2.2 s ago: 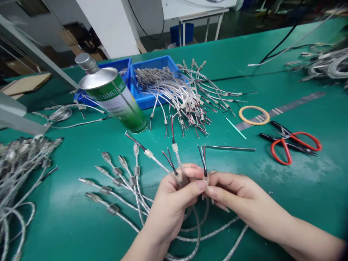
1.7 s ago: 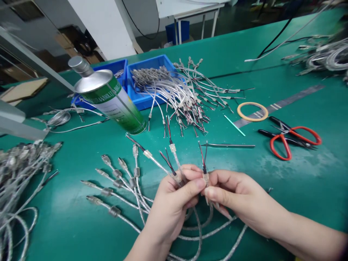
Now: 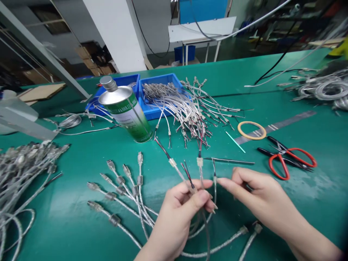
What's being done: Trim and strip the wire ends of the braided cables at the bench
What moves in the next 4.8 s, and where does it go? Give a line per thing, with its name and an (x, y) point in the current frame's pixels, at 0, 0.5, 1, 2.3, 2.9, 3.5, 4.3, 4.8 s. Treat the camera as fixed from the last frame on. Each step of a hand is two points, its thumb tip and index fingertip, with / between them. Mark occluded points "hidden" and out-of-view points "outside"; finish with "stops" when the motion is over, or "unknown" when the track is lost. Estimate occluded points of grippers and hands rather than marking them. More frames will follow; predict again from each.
bunch of silver braided USB cables: (200, 220) (207, 214) (205, 223) (206, 220) (207, 219) (207, 217) (210, 223) (205, 223)
left hand: (208, 190)/(211, 185) (202, 182)/(209, 185) (204, 185)/(209, 187) (212, 194)/(199, 192) (208, 189)/(208, 190) (205, 187)/(209, 187) (216, 198)/(214, 196) (213, 195)/(221, 201)
right hand: (220, 182)/(237, 197) (223, 181)/(222, 190) (216, 194)/(223, 204) (218, 192)/(228, 203) (221, 191)/(230, 202) (220, 187)/(224, 200) (223, 186)/(218, 189) (220, 187)/(222, 197)

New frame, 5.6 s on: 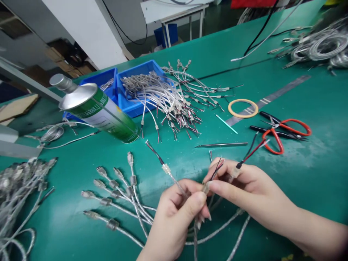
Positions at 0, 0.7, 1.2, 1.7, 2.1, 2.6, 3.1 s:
bunch of silver braided USB cables: (195, 223) (206, 219) (205, 225) (201, 226) stops
left hand: (201, 192)/(205, 198) (195, 183)/(206, 182) (211, 198)/(216, 203) (207, 197)/(219, 215) (206, 196)/(215, 209) (209, 199)/(204, 202) (213, 200)/(199, 202)
right hand: (209, 182)/(211, 190) (214, 169)/(216, 179) (208, 178)/(213, 190) (208, 179)/(215, 193) (210, 183)/(215, 191) (212, 179)/(210, 188) (213, 166)/(208, 150)

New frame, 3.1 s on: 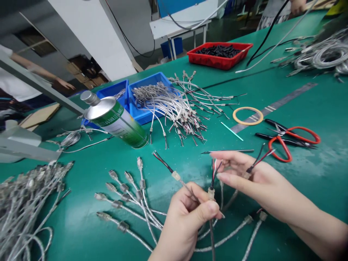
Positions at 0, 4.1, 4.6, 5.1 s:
bunch of silver braided USB cables: (209, 228) (126, 218) (209, 219) (222, 229)
left hand: (220, 203)/(207, 206) (179, 184)/(189, 186) (207, 192)/(202, 184) (221, 207)/(220, 200)
right hand: (219, 171)/(214, 157) (84, 211)/(82, 211) unknown

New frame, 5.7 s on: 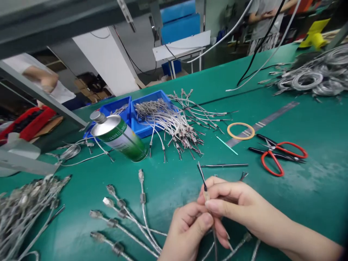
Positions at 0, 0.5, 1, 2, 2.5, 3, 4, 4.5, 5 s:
bunch of silver braided USB cables: (209, 239) (211, 237) (213, 239) (176, 256) outside outside outside outside outside
left hand: (211, 213)/(224, 230) (215, 215)/(219, 219) (218, 216)/(227, 224) (226, 240)/(226, 229) outside/(228, 234) unknown
right hand: (206, 201)/(204, 214) (207, 201)/(216, 210) (206, 200)/(217, 208) (228, 176)/(223, 173) unknown

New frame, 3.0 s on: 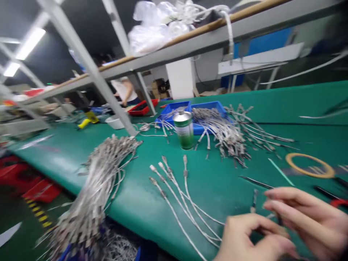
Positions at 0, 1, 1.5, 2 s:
bunch of silver braided USB cables: (211, 227) (227, 230) (219, 217) (210, 201)

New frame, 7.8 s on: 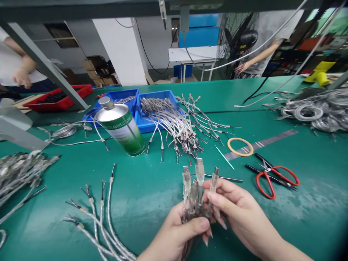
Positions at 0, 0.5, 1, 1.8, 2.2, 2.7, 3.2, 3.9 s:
bunch of silver braided USB cables: (158, 243) (147, 255) outside outside outside outside outside outside
left hand: (212, 221)/(214, 214) (221, 230)/(222, 214) (223, 229)/(216, 227) (225, 227)/(217, 228) (215, 229)/(216, 232) (215, 224)/(224, 222) (216, 228)/(227, 220) (212, 230)/(216, 227)
right hand: (208, 192)/(201, 189) (211, 211)/(203, 196) (212, 219)/(202, 201) (213, 219)/(203, 200) (219, 236)/(217, 228) (215, 241)/(222, 224) (216, 249)/(207, 249) (224, 243)/(214, 240)

